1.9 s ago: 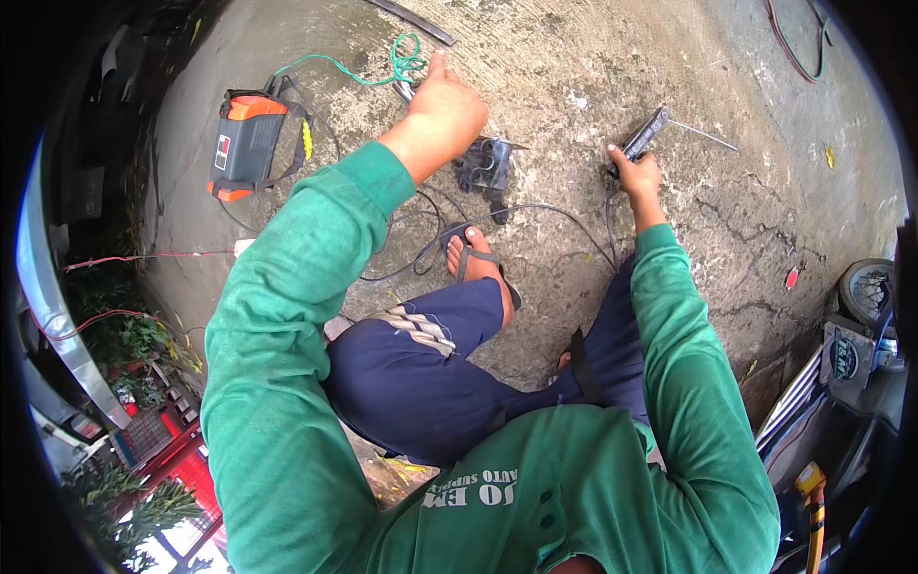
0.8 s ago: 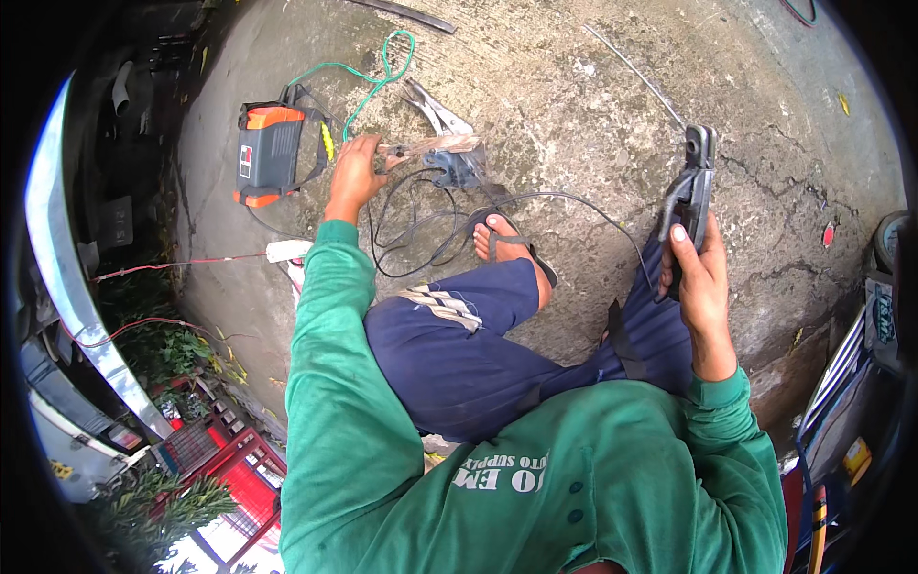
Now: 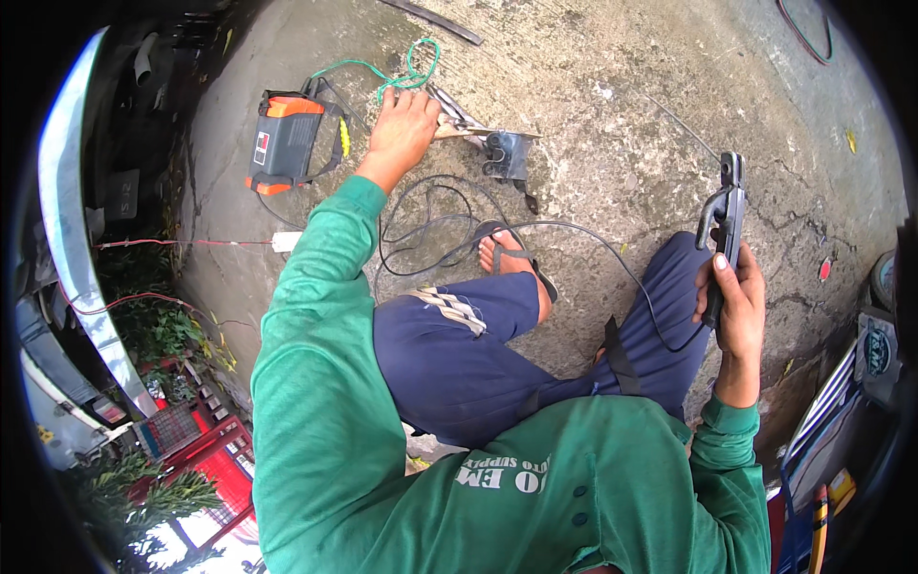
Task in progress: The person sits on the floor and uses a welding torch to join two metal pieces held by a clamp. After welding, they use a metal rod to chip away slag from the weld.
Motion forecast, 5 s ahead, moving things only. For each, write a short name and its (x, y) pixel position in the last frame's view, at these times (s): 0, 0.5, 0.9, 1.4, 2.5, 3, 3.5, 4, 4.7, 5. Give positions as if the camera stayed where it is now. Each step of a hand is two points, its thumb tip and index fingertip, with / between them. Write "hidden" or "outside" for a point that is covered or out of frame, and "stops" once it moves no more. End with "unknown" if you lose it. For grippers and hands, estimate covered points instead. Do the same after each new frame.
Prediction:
black welding electrode holder with rod: (724, 227) (732, 234) (749, 238) (736, 226) (717, 191) (724, 197) (721, 206) (725, 222) (722, 218) (709, 214)
dark metal bracket with locking pliers: (503, 156) (514, 159) (514, 159) (528, 165) (556, 121) (573, 125) (548, 85) (568, 99) (548, 110) (540, 138)
copper ground clamp with green cable: (453, 131) (473, 124) (473, 124) (480, 125) (482, 129) (499, 135) (498, 76) (511, 98) (475, 89) (489, 94)
left hand: (425, 125)/(428, 104) (467, 112)/(464, 97) (356, 109)/(352, 109) (475, 100)/(468, 109) (464, 84)/(476, 94) (485, 103)/(496, 109) (387, 90)/(384, 90) (634, 146)/(633, 141) (598, 185)/(597, 179) (573, 211)/(575, 205)
right hand: (718, 252)/(712, 242) (726, 257)/(718, 249) (740, 260)/(735, 260) (736, 245)/(729, 250) (714, 220)/(710, 224) (719, 227)/(713, 226) (705, 234)/(707, 221) (702, 245)/(711, 232) (699, 243)/(708, 231) (688, 243)/(697, 228)

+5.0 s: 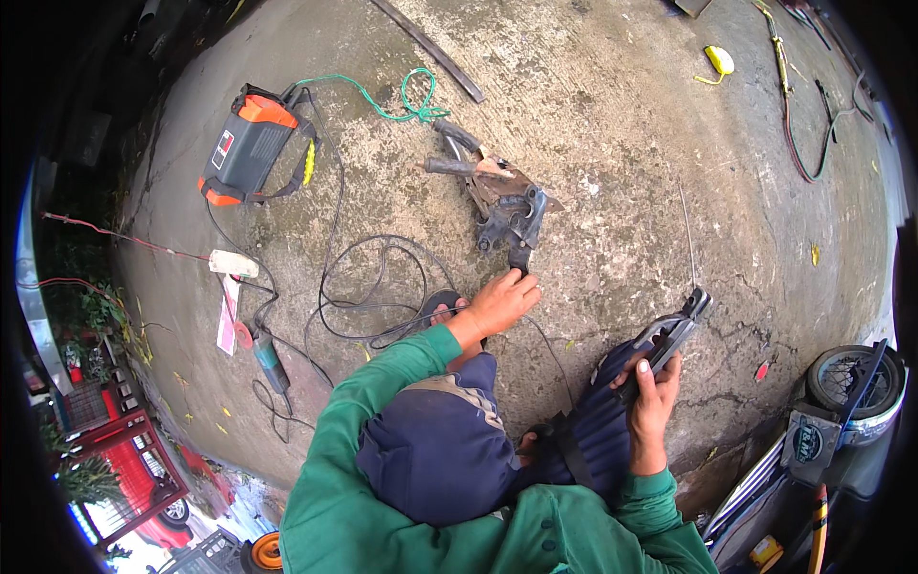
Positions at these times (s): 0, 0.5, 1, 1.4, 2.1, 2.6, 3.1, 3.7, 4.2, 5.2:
black welding electrode holder with rod: (668, 334) (667, 336) (659, 334) (655, 334) (656, 339) (752, 411) (666, 430) (641, 482) (643, 464) (585, 445)
dark metal bracket with locking pliers: (511, 220) (507, 229) (504, 233) (472, 228) (456, 212) (426, 209) (419, 202) (461, 220) (453, 218) (464, 228)
copper ground clamp with green cable: (470, 159) (481, 160) (475, 162) (420, 193) (397, 197) (379, 205) (372, 216) (406, 211) (392, 189) (400, 185)
left hand: (527, 301)/(531, 295) (511, 294)/(491, 278) (508, 286)/(486, 264) (515, 280)/(513, 270) (513, 280)/(516, 272) (458, 271)/(474, 264) (443, 243)/(448, 245) (483, 277)/(492, 280) (470, 281)/(482, 280) (471, 291)/(482, 292)
right hand: (642, 360)/(653, 344) (639, 362)/(651, 346) (632, 360)/(643, 344) (628, 360)/(641, 341) (632, 367)/(643, 346) (739, 463)/(745, 404) (651, 474)/(679, 413) (602, 519)/(643, 477) (606, 508)/(656, 461) (564, 491)/(605, 448)

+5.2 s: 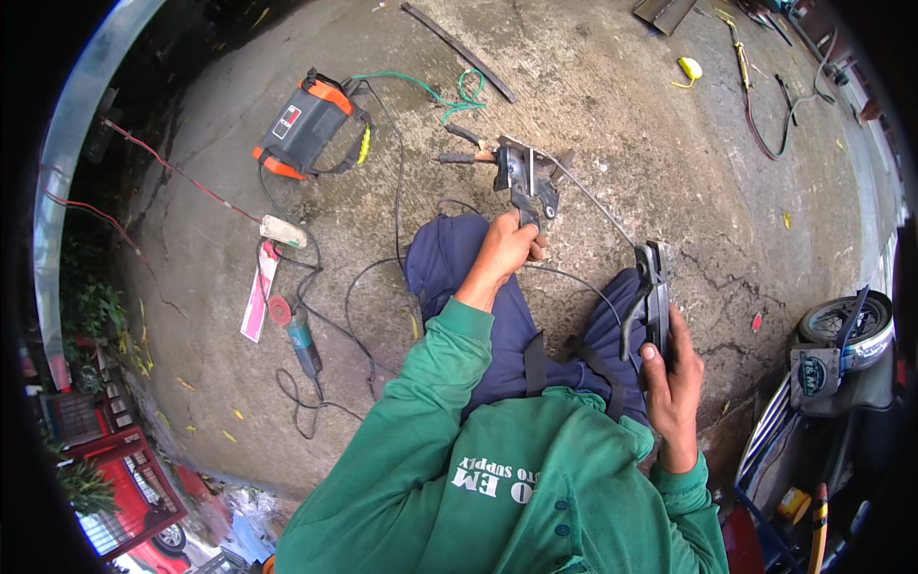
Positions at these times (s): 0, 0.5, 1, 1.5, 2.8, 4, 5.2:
black welding electrode holder with rod: (653, 304) (622, 279) (630, 274) (641, 281) (624, 268) (633, 281) (622, 271)
left hand: (533, 228)/(539, 230) (538, 231)/(541, 234) (548, 230)/(550, 233) (553, 236)/(554, 233) stops
right hand: (647, 349)/(666, 306) (624, 323)/(644, 278) (628, 320)/(651, 274) (635, 325)/(660, 280) (625, 307)/(642, 267) (631, 324)/(650, 283) (623, 313)/(641, 272)

